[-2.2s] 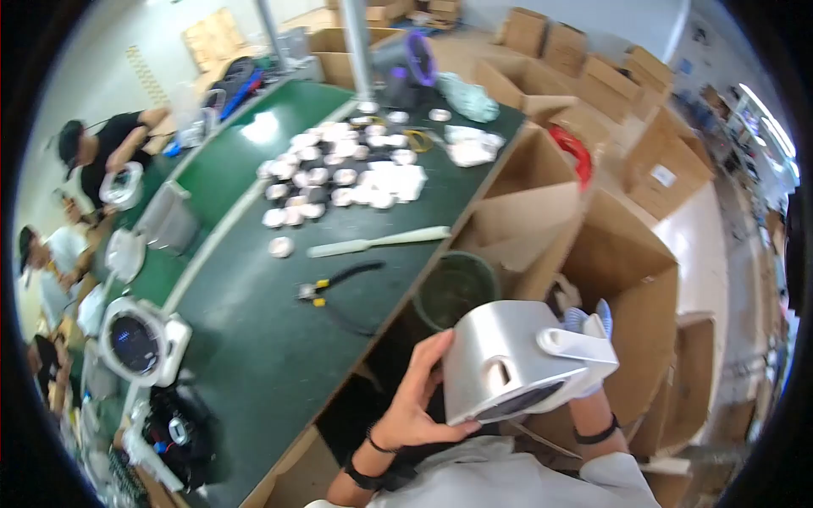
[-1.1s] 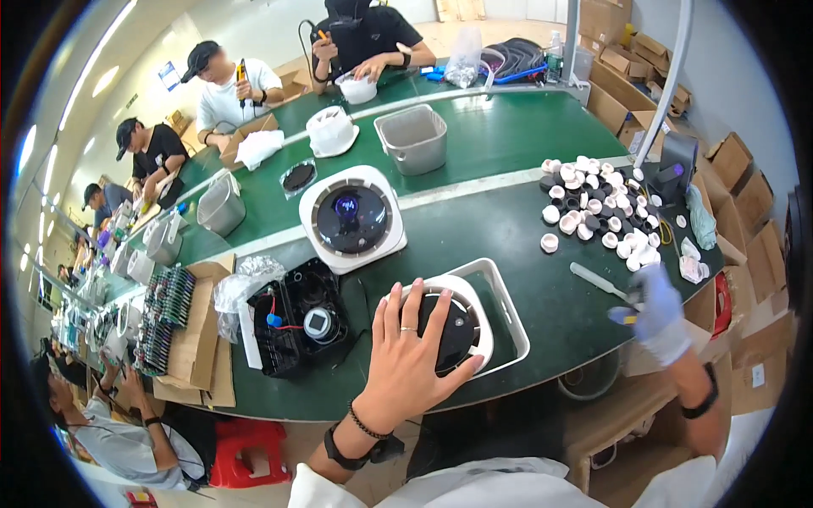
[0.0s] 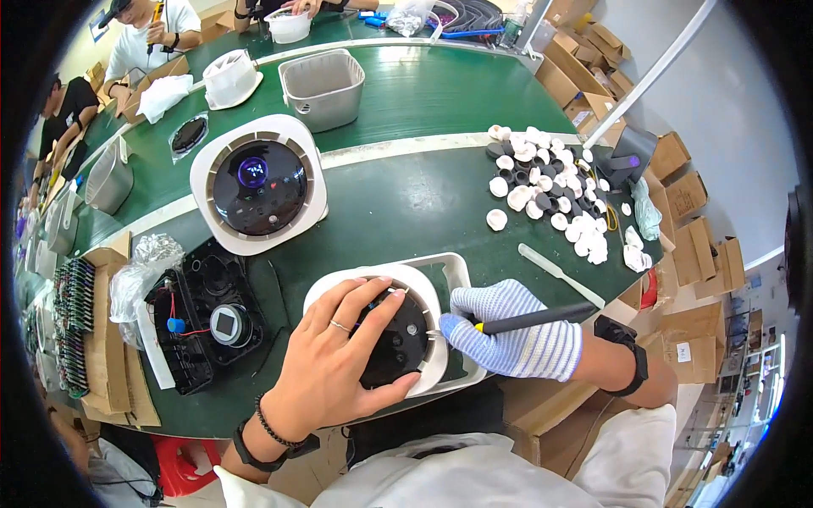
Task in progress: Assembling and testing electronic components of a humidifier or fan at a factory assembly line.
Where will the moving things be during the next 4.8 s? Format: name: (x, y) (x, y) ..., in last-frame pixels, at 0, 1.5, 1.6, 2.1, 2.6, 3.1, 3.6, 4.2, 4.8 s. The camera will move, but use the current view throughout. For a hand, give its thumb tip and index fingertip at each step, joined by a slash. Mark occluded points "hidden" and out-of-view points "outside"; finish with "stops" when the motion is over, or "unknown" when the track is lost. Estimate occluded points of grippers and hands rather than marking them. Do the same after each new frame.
yellow and black cutting pliers: (489, 326) (478, 420) (477, 421) (469, 430) (458, 413) (460, 396) (516, 400) (531, 354) (506, 351)
fan outer housing with handle: (426, 324) (416, 343) (415, 344) (416, 344) (405, 334) (400, 329) (400, 329) (411, 322) (415, 323)
white fan core with circuit board: (379, 331) (392, 362) (392, 364) (391, 362) (383, 351) (379, 355) (379, 355) (382, 345) (387, 347)
round black display cover: (381, 337) (378, 365) (380, 366) (375, 359) (368, 337) (333, 315) (363, 119) stops
left hand: (407, 374)/(398, 300) (381, 405)/(378, 328) (380, 404)/(377, 328) (379, 396)/(378, 323) (373, 382)/(362, 322) (314, 313)/(306, 298) (346, 130)/(350, 135) (409, 395)/(400, 304) (410, 407)/(397, 303)
right hand: (442, 325)/(464, 327) (437, 389)/(452, 408) (440, 390)/(451, 409) (440, 389)/(441, 407) (432, 375)/(432, 388) (435, 366)/(432, 377) (480, 374)/(484, 384) (483, 335)/(493, 339) (466, 341)/(480, 334)

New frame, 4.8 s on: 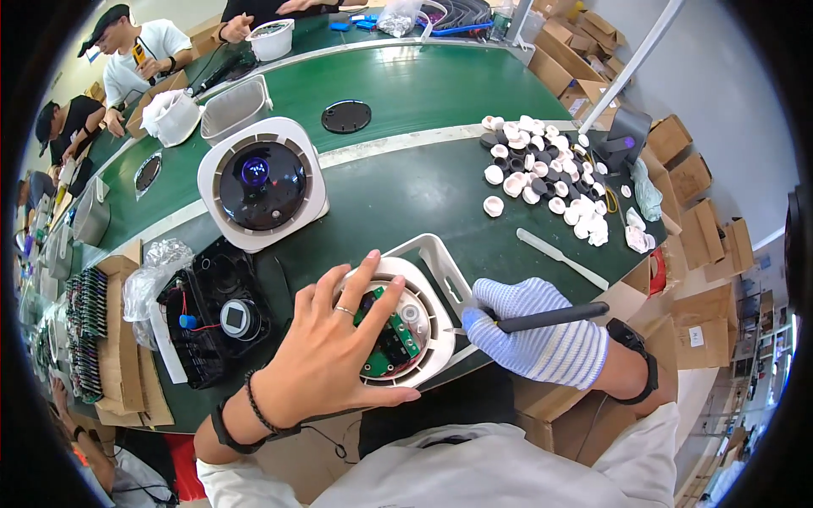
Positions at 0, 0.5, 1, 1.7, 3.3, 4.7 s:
yellow and black cutting pliers: (506, 325) (568, 328) (566, 332) (538, 361) hidden (532, 258)
fan outer housing with handle: (419, 305) (398, 308) (421, 303) (423, 300) (494, 282) (432, 74)
white fan core with circuit board: (391, 326) (435, 330) (467, 317) (471, 316) (434, 79) (332, 93)
left hand: (416, 388)/(400, 284) (424, 416)/(434, 370) (485, 390)/(505, 280) (462, 389)/(493, 274) (471, 80)/(388, 30) (515, 267)/(515, 224)
right hand: (468, 320)/(482, 314) (532, 312)/(541, 319) (535, 331)/(536, 324) (517, 346)/(530, 346) (551, 344)/(566, 321) (660, 243)/(656, 240)

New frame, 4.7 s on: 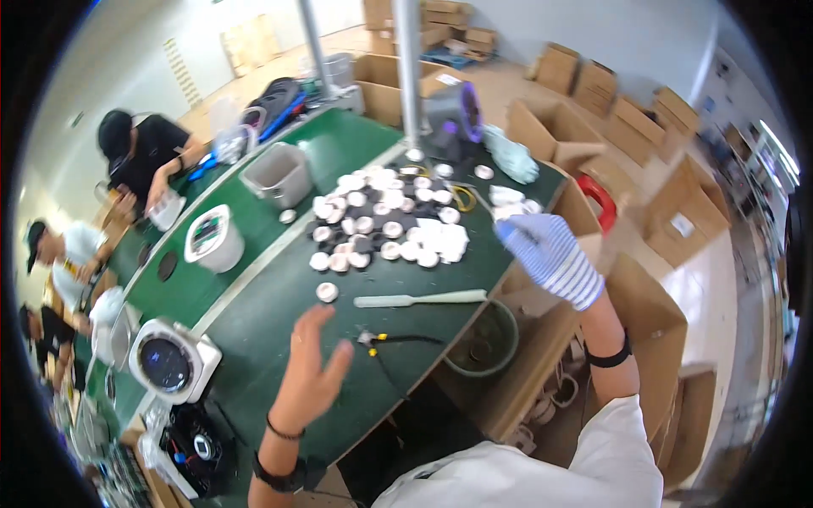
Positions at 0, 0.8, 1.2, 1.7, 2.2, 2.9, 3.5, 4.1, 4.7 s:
yellow and black cutting pliers: (384, 348) (384, 348) (384, 348) (384, 348) (384, 348) (384, 348) (384, 348) (362, 319) (391, 378)
fan outer housing with handle: hidden hidden (550, 382) (571, 372) (322, 426) (299, 386) (263, 395) (268, 412) (270, 415)
white fan core with circuit board: hidden hidden hidden (603, 339) (290, 405) (279, 402) (289, 416) (295, 406) (297, 408)
left hand: (346, 349)/(331, 311) (406, 392)/(407, 356) (409, 401)/(403, 360) (444, 461)/(420, 395) (241, 458)/(217, 434) (302, 458)/(286, 442) (314, 462)/(276, 415) (341, 458)/(299, 385) (340, 451)/(289, 373)
right hand: (498, 232)/(501, 226) (537, 400)/(547, 394) (552, 366)/(558, 369) (569, 453)/(596, 387) (346, 469)/(352, 462) (432, 297)/(427, 277) (453, 292)/(446, 270) (388, 307)/(375, 297) (367, 353)/(381, 360)

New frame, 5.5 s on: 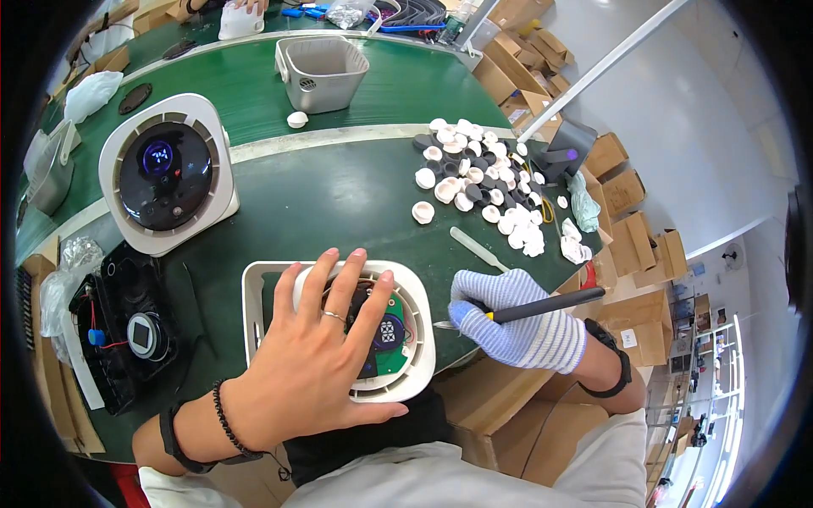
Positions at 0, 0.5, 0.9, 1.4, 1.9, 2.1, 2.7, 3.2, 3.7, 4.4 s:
yellow and black cutting pliers: (495, 315) (490, 319) (485, 332) (483, 329) (488, 335) (487, 335) (485, 363) (483, 333) (468, 307) (449, 277)
fan outer housing with handle: (318, 330) (318, 329) (319, 330) hidden hidden hidden (317, 325) (311, 315) (345, 348) (415, 62)
white fan core with circuit board: (366, 330) (367, 331) (366, 332) hidden hidden hidden (371, 342) (343, 336) (302, 200) (307, 72)
right hand: (453, 312)/(463, 311) (447, 316)/(459, 315) (444, 326)/(449, 313) (442, 328)/(447, 315) (445, 331)/(452, 321) (446, 329)/(453, 321) (451, 345)/(477, 337) (443, 306)/(434, 335) (432, 316)/(416, 283) (408, 85)/(404, 85)

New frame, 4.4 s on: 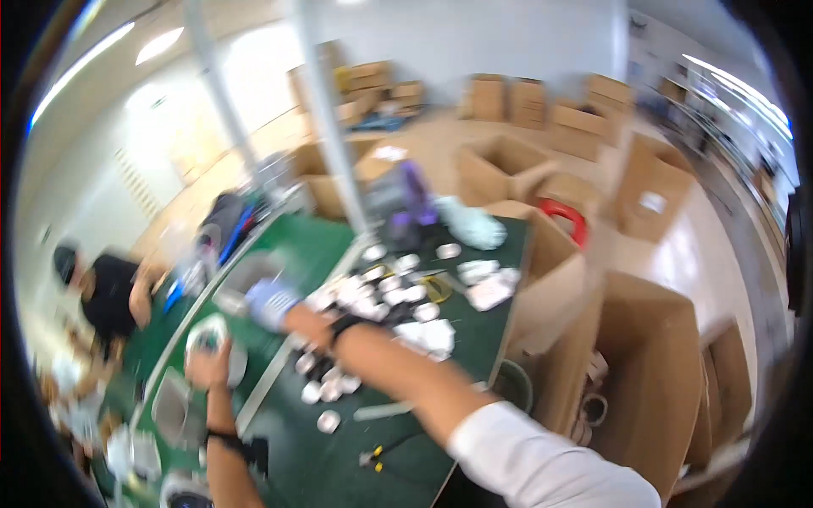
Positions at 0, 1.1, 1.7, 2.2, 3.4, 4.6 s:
yellow and black cutting pliers: (379, 457) (379, 457) (379, 457) hidden (434, 439) (415, 502)
fan outer housing with handle: (252, 282) hidden (245, 303) stops
white fan core with circuit board: (213, 349) hidden hidden (144, 507) stops
fan outer housing with handle: hidden (499, 465) (607, 412) (427, 499) outside outside
white fan core with circuit board: hidden (498, 461) (595, 417) (456, 507) outside outside
left hand: (229, 341)/(198, 350) (432, 490)/(422, 444) (460, 496)/(437, 444) outside outside/(317, 492) outside/(317, 495)
right hand: (258, 314)/(258, 313) (524, 468)/(529, 469) (627, 405)/(622, 405) (421, 452)/(406, 444) (397, 453)/(390, 452) (377, 505)/(400, 503)

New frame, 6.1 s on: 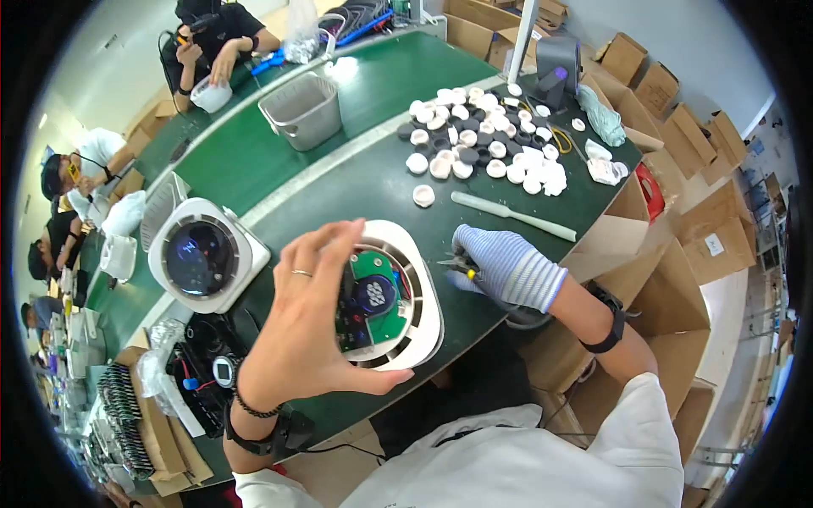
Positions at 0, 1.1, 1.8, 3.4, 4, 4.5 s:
yellow and black cutting pliers: (470, 271) (465, 255) stops
fan outer housing with handle: (413, 333) (366, 66) (343, 75) stops
white fan core with circuit board: (372, 298) (204, 174) (173, 174) stops
white fan with black display and handle: hidden hidden hidden (645, 340) (425, 314) (365, 322)
left hand: (393, 367)/(354, 225) (205, 150)/(176, 159) (450, 357)/(460, 305) (466, 363)/(438, 286) (425, 400)/(361, 277) (397, 382)/(287, 313)
right hand: (454, 275)/(457, 256) (369, 82)/(361, 78) (673, 339)/(668, 357) (646, 370)/(657, 359) (492, 303)/(504, 280) (453, 303)/(466, 243)

